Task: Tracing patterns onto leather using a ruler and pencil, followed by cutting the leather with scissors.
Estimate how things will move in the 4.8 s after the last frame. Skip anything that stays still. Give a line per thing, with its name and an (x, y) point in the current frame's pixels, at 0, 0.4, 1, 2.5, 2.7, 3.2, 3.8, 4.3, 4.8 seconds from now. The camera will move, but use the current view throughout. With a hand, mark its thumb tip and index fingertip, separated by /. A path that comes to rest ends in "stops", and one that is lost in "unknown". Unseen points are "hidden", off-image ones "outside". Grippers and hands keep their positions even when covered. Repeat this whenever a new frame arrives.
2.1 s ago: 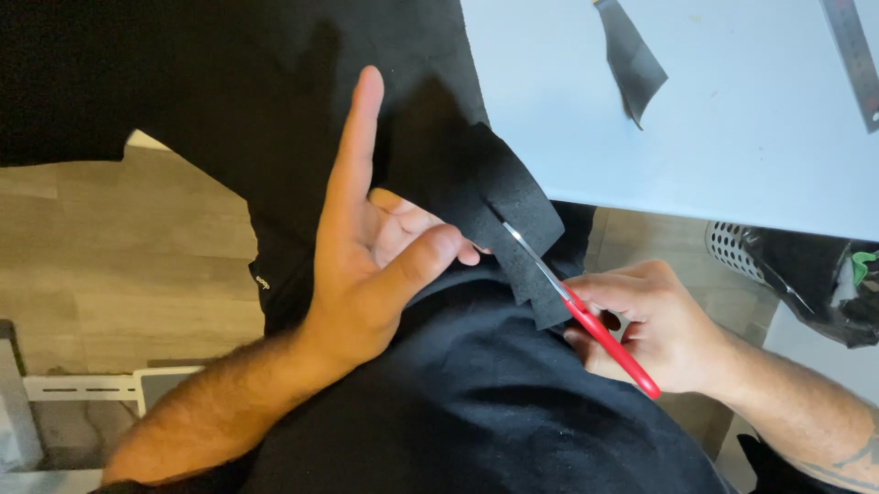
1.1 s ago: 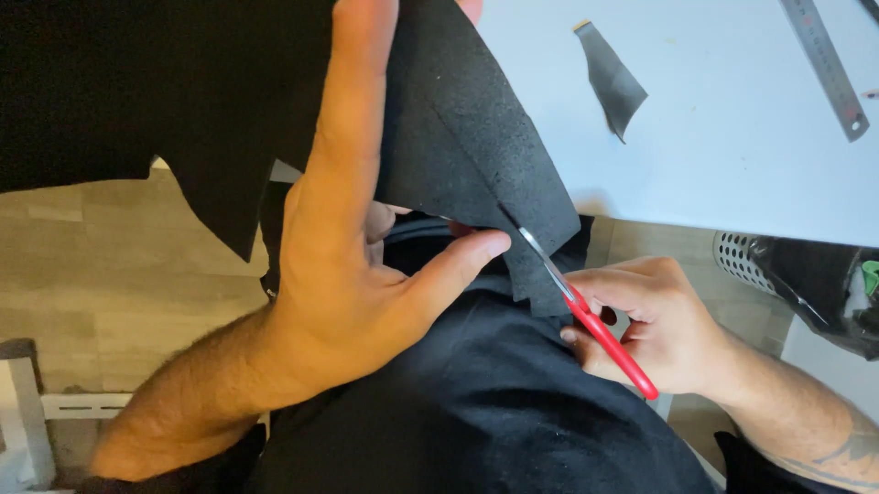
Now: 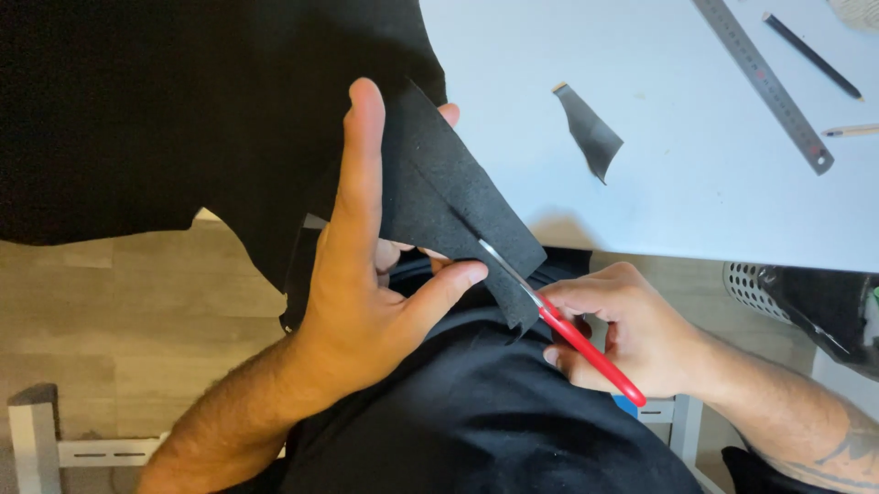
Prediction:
red-handled scissors: (552, 313) (549, 313) (537, 315) (536, 315) (534, 319) (526, 306) (531, 318) (522, 299) (525, 297)
large black leather hide: (233, 117) (225, 108) (191, 83) (149, 94) (153, 100) (169, 109) (168, 121) (185, 128) (191, 137)
left hand: (481, 258)/(362, 105) (475, 263)/(362, 106) (463, 256)/(330, 111) (442, 252)/(256, 106) (442, 253)/(267, 114) (447, 261)/(285, 121) (448, 265)/(289, 125) (457, 275)/(326, 138) (456, 277)/(336, 136)
right hand: (540, 351)/(519, 320) (545, 343)/(534, 332) (530, 353)/(527, 336) (530, 346)/(527, 337) (531, 362)/(519, 339) (518, 341)/(514, 326) (522, 366)/(506, 336) (512, 340)/(504, 320) (521, 330)/(515, 325)

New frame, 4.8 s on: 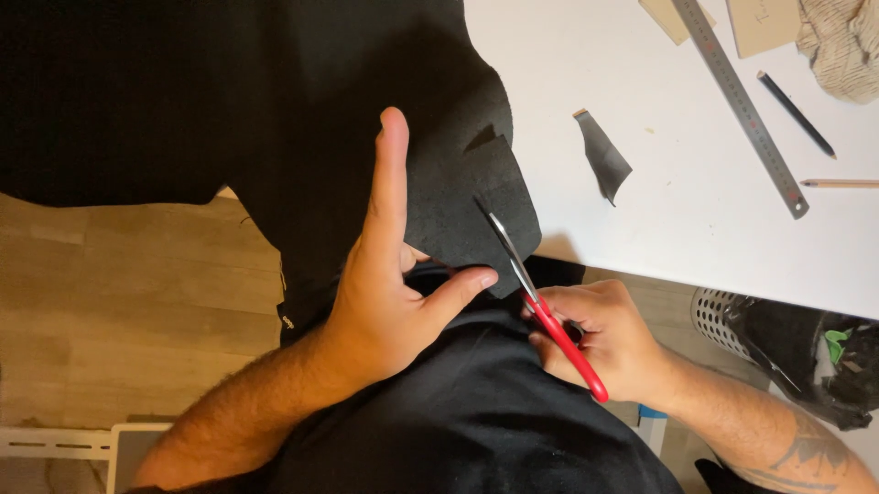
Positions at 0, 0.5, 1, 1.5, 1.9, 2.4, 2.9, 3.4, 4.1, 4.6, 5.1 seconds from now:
red-handled scissors: (538, 302) (539, 307) (532, 301) (531, 302) (520, 305) (524, 299) (524, 295) (523, 300) (516, 284) (513, 283) (507, 271)
large black leather hide: (261, 110) (273, 116) (288, 133) (288, 135) (289, 133) (293, 144) (291, 148) (289, 144) (285, 154) (289, 150) (292, 153)
left hand: (486, 274)/(395, 128) (489, 279)/(406, 133) (492, 289)/(422, 154) (493, 287)/(425, 157) (461, 236)/(392, 141) (474, 251)/(402, 163) (478, 252)/(404, 164) (478, 254)/(393, 163) (479, 264)/(399, 175) (480, 268)/(403, 181) (479, 266)/(408, 181)
right hand: (532, 333)/(527, 328) (526, 348)/(516, 324) (517, 334)/(514, 320) (530, 333)/(524, 335) (509, 338)/(506, 327) (510, 336)/(502, 322) (512, 330)/(509, 324) (508, 341)/(503, 326) (510, 320)/(536, 326) (504, 327)/(527, 330) (500, 310)/(514, 316)

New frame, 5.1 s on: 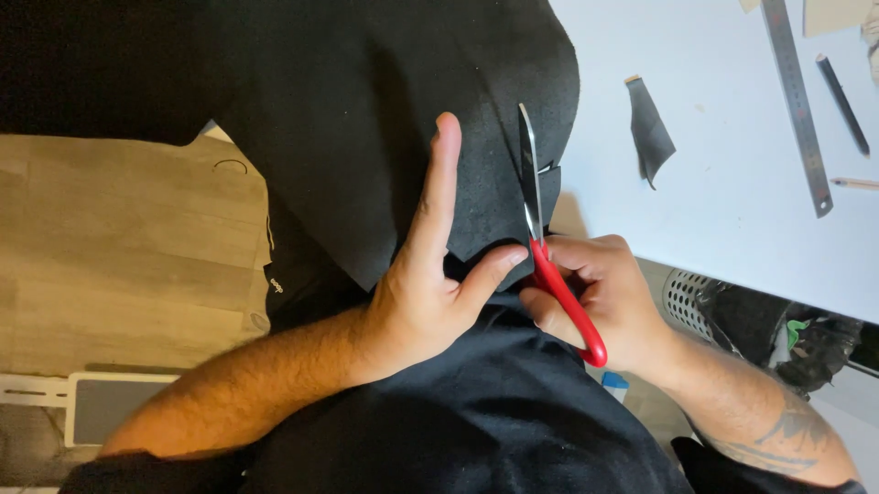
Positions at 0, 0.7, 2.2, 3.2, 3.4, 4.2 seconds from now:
red-handled scissors: (541, 252) (536, 258) (613, 334) (587, 283) (613, 223) outside
large black leather hide: (309, 89) (313, 82) (339, 62) outside outside outside
cut black leather strip: hidden hidden hidden (495, 255) (507, 253) outside
left hand: (517, 247)/(449, 140) (508, 243)/(435, 134) (534, 232)/(433, 115) (490, 254)/(429, 141) (494, 256)/(435, 136) outside/(606, 402)
right hand: (529, 294)/(545, 303) (525, 304)/(553, 310) (605, 385)/(642, 373) (570, 335)/(559, 293) (552, 274)/(565, 221) outside

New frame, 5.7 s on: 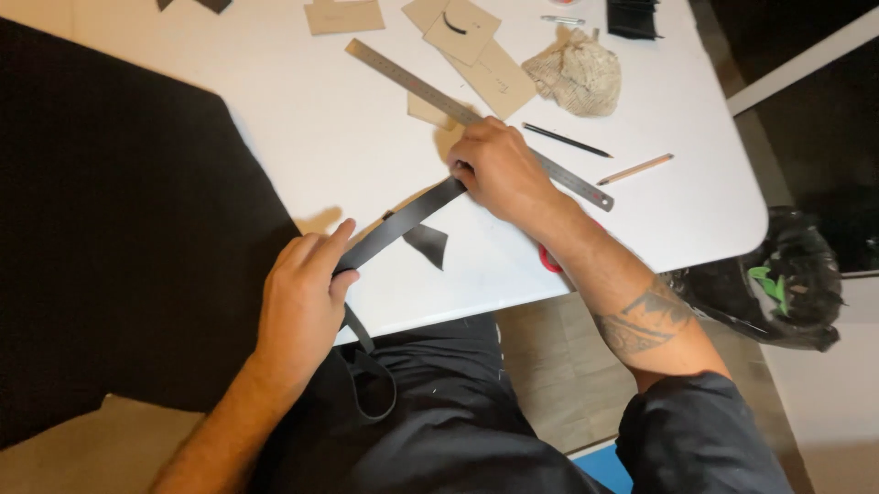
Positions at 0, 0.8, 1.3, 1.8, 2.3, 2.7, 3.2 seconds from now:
red-handled scissors: (549, 259) (549, 259) (549, 259) (549, 259) (549, 259) (547, 212) (551, 202)
large black leather hide: (130, 233) (130, 233) (130, 233) (130, 233) (104, 227) (88, 190) (93, 164)
cut black leather strip: (401, 222) (477, 319) (719, 58) outside stops
left hand: (352, 273)/(350, 225) (361, 287)/(389, 272) (379, 347)/(376, 303) (313, 377)/(303, 338) (296, 299)/(315, 240) (339, 196)/(332, 142) (349, 94)/(325, 45)
right hand: (458, 175)/(451, 163) (516, 336)/(503, 325) (755, 54)/(746, 58) (685, 33)/(675, 48) (579, 231)/(593, 212) (517, 252)/(542, 215) (543, 239)/(547, 210)

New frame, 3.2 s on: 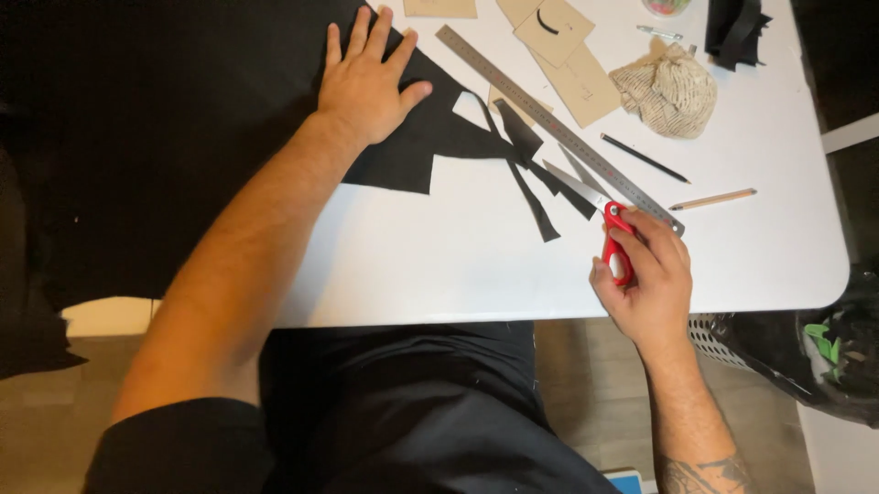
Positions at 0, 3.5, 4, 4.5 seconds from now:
large black leather hide: (179, 117) (46, 55) outside outside
left hand: (429, 83)/(413, 31) outside outside outside/(20, 155)

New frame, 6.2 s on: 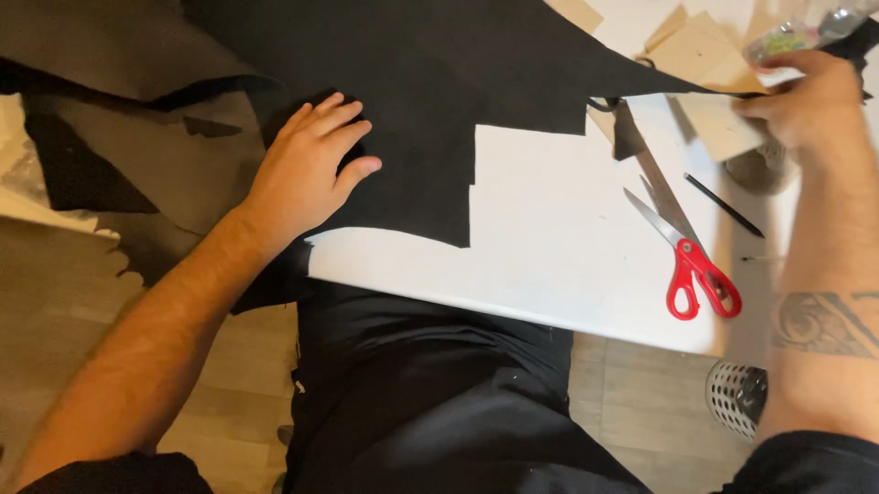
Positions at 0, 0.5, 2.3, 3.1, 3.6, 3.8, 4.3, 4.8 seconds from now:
red-handled scissors: (689, 255) (689, 255) (689, 255) (707, 249) (718, 251) (709, 255) stops
large black leather hide: (385, 82) (359, 102) (368, 110) stops
long rectangular cardboard template: hidden (715, 46) (364, 183) (407, 190) (425, 200) (421, 203) (415, 203) (438, 182)
black pencil: (724, 206) (724, 206) (724, 206) (724, 206) (724, 206) (724, 206) (735, 201) (672, 216)
left hand: (379, 165)/(370, 126) (313, 306)/(306, 205) (182, 135)/(112, 56) (445, 227)/(450, 158) (456, 230)/(451, 174) (437, 226)/(437, 177) (365, 244)/(384, 172) (369, 172)/(382, 171)
right hand: (737, 108)/(767, 61) (677, 135)/(665, 91) (425, 153)/(413, 134) (682, 271)/(704, 247) (713, 257)/(727, 238) (729, 226)/(741, 198) (750, 221)/(746, 197) (671, 232)/(667, 216)

